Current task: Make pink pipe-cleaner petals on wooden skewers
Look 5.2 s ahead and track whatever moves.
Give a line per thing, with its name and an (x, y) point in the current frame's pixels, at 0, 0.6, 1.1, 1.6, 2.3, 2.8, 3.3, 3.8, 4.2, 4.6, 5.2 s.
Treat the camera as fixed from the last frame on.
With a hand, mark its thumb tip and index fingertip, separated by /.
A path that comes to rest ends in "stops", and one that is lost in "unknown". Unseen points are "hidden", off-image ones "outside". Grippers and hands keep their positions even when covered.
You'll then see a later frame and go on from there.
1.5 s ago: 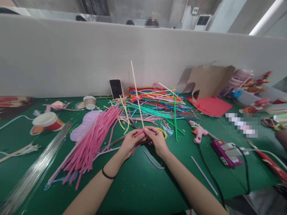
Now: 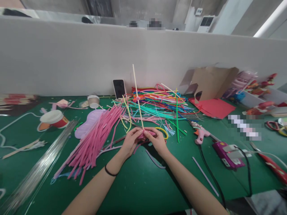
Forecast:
wooden skewer with pink pipe-cleaner petal: (138, 102) (137, 111) (138, 108) (138, 106) (143, 102) (154, 106) (165, 113) (171, 123) (168, 123) (167, 120) (162, 122)
left hand: (143, 131)/(143, 132) (147, 134)/(145, 140) (146, 135)/(144, 140) (147, 134)/(144, 140) (146, 134)/(146, 135) (143, 134)/(142, 136) (139, 128)/(140, 130) (142, 131)/(141, 134) (136, 126)/(138, 126) (129, 124)/(137, 122) (142, 130)/(136, 118)
right hand: (145, 132)/(144, 130) (149, 131)/(150, 136) (149, 131)/(151, 137) (149, 131)/(152, 136) (154, 127)/(149, 127) (162, 122)/(156, 120) (170, 119)/(162, 121) (177, 117)/(169, 120) (174, 117)/(167, 121) (178, 116)/(173, 119) (172, 118)/(169, 122)

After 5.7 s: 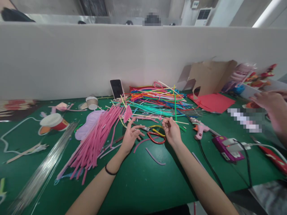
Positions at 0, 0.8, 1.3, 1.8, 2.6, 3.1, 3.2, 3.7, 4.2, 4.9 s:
wooden skewer with pink pipe-cleaner petal: (161, 118) (165, 120) (167, 121) (167, 119) (162, 119) (153, 118) (149, 121) (139, 136) (138, 149) (136, 170)
left hand: (139, 129)/(134, 118) (132, 126)/(128, 116) (129, 125)/(134, 125) (130, 124)/(132, 130) (125, 123)/(128, 125) (124, 123)/(128, 122) (123, 123)/(128, 122) (127, 124)/(128, 121) (131, 130)/(133, 125) (136, 131)/(140, 131)
right hand: (170, 116)/(167, 119) (174, 116)/(170, 119) (179, 114)/(173, 119) (181, 114)/(174, 120) (174, 115)/(168, 119) (156, 134)/(149, 127) (152, 137)/(145, 130) (145, 146)/(136, 144) (160, 124)/(158, 118) (152, 128)/(152, 124)

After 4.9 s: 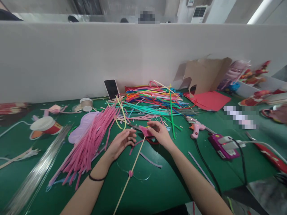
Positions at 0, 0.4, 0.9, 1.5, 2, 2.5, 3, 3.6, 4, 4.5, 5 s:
wooden skewer with pink pipe-cleaner petal: (131, 173) (123, 175) (121, 184) (131, 174) (140, 172) (132, 196) (132, 196) (130, 181) (130, 182) (134, 186) (133, 187)
short pink pipe cleaner: (137, 143) (137, 143) (137, 143) (137, 143) (137, 143) (137, 143) (137, 143) (137, 137) (138, 136) (137, 140) (136, 143)
left hand: (131, 133)/(135, 132) (128, 129)/(137, 136) (141, 146)/(140, 150) (139, 141)/(139, 139) (121, 130)/(122, 130) (131, 133)/(133, 133) (133, 136)/(134, 134) (122, 136)/(123, 135) (122, 138)/(124, 138) (129, 145)/(133, 142) (128, 142)/(131, 141)
right hand: (148, 129)/(147, 124) (145, 132)/(143, 129) (141, 136)/(143, 133) (147, 131)/(146, 127) (150, 130)/(148, 128) (141, 133)/(140, 128) (141, 140)/(138, 138) (147, 138)/(145, 138) (150, 136)/(149, 139) (148, 138)/(145, 143) (144, 142)/(142, 144)

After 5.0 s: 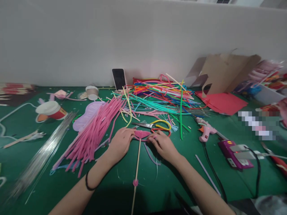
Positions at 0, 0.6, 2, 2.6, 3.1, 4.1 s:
short pink pipe cleaner: (145, 140) (140, 140) (138, 137) (138, 138) (137, 138) (138, 135)
left hand: (133, 137)/(137, 136) (136, 137)/(139, 135) (134, 137)/(137, 135) (137, 138)/(139, 133) (136, 139)/(138, 137) (138, 141)/(139, 141)
right hand: (150, 139)/(147, 141) (141, 143)/(139, 143) (139, 137)/(136, 134) (139, 138)/(138, 139) (139, 139)/(138, 139) (140, 141)/(136, 136)

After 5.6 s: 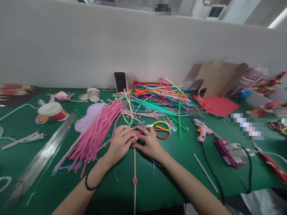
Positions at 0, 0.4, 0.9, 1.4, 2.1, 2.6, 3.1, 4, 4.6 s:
wooden skewer with pink pipe-cleaner petal: (135, 180) (135, 180) (136, 177) (135, 177) (136, 177) (135, 177) (135, 176) (138, 175) (136, 181)
short pink pipe cleaner: (136, 142) (136, 141) (136, 139) (136, 139) (137, 138) (137, 136) (138, 137) (137, 135) (136, 139)
left hand: (135, 137)/(137, 139) (135, 136)/(135, 138) (132, 140)/(133, 137) (132, 137)/(135, 137) (135, 136)/(134, 133) (136, 136)/(136, 135) (133, 133)/(132, 136) (130, 131)/(128, 134) (135, 140)/(135, 132)
right hand: (133, 146)/(133, 139) (134, 146)/(133, 140) (138, 140)/(137, 139) (138, 139)/(137, 139) (139, 138)/(138, 137) (139, 137)/(135, 133) (146, 139)/(140, 137) (149, 136)/(143, 136) (144, 138)/(140, 138)

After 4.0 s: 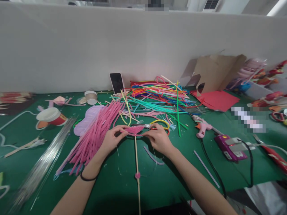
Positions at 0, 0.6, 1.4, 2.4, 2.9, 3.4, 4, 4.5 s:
wooden skewer with pink pipe-cleaner petal: (138, 175) (137, 182) (136, 184) (147, 160) (151, 155) (153, 157) (154, 153) (155, 152)
short pink pipe cleaner: (135, 136) (134, 140) (129, 141) (130, 112) (134, 115) (132, 122) stops
left hand: (128, 132)/(127, 135) (133, 140)/(134, 132) (133, 142)/(136, 131) (138, 111)/(129, 104) (140, 114)/(136, 114) (143, 116)/(142, 111) (141, 115)/(143, 111) (142, 115)/(145, 113)
right hand: (147, 136)/(141, 136) (143, 138)/(139, 139) (145, 136)/(138, 137) (142, 103)/(142, 100) (145, 109)/(143, 102) (145, 111)/(144, 102) (146, 108)/(146, 110) (145, 104)/(145, 106)

